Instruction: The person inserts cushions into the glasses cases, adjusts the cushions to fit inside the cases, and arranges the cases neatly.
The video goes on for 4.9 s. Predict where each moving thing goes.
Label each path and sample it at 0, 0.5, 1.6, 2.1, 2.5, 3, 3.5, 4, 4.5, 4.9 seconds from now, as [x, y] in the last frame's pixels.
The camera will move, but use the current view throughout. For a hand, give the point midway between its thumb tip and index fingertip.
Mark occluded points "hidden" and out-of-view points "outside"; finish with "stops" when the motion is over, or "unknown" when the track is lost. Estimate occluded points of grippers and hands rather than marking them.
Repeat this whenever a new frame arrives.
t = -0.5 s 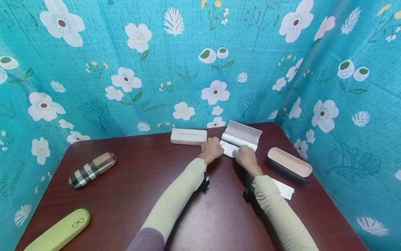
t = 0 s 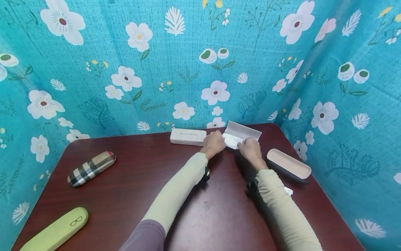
white folded cloth: [232, 142] [237, 135] [242, 128] [241, 135] [240, 137] [238, 139] [239, 140] [239, 141] hidden hidden
white glasses case: [242, 135] [242, 135] [240, 137] [241, 138] [242, 138] [241, 137] [243, 137] [241, 138] [239, 139] [237, 140]
left hand: [226, 140] [230, 135] [235, 127] [236, 134] [235, 137] [232, 133] [245, 131] [240, 136] [237, 141] [236, 145]
right hand: [246, 148] [251, 141] [255, 135] [255, 140] [255, 141] [255, 135] [247, 132] [244, 137] [243, 142] [240, 145]

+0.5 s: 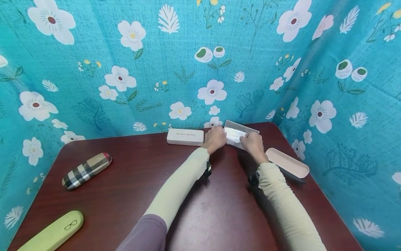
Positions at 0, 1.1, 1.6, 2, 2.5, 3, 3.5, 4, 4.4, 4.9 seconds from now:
white folded cloth: [234, 135] [239, 128] [238, 134] [238, 137] [236, 139] [236, 140] [236, 141] hidden hidden hidden
white glasses case: [241, 135] [238, 137] [239, 138] [240, 138] [238, 137] [240, 136] [238, 138] [236, 139] stops
left hand: [227, 135] [233, 126] [233, 134] [233, 136] [229, 132] [242, 130] [237, 135] [235, 141] [233, 145] [225, 149]
right hand: [249, 141] [252, 135] [252, 140] [253, 141] [253, 135] [244, 131] [242, 136] [241, 142] [237, 145] [233, 146]

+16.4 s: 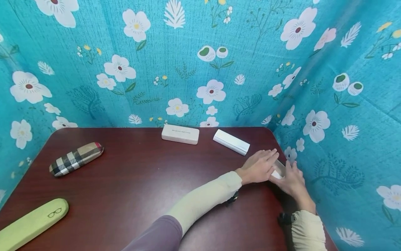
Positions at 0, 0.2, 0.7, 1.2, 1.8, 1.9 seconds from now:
black glasses case with pinkish lining: [279, 173] [277, 173] [276, 173] [277, 173] [264, 173] [263, 172]
left hand: [280, 161] [279, 163] [279, 168] [275, 166] [259, 165] [256, 164]
right hand: [282, 168] [280, 172] [279, 174] [281, 173] [274, 178] [272, 179]

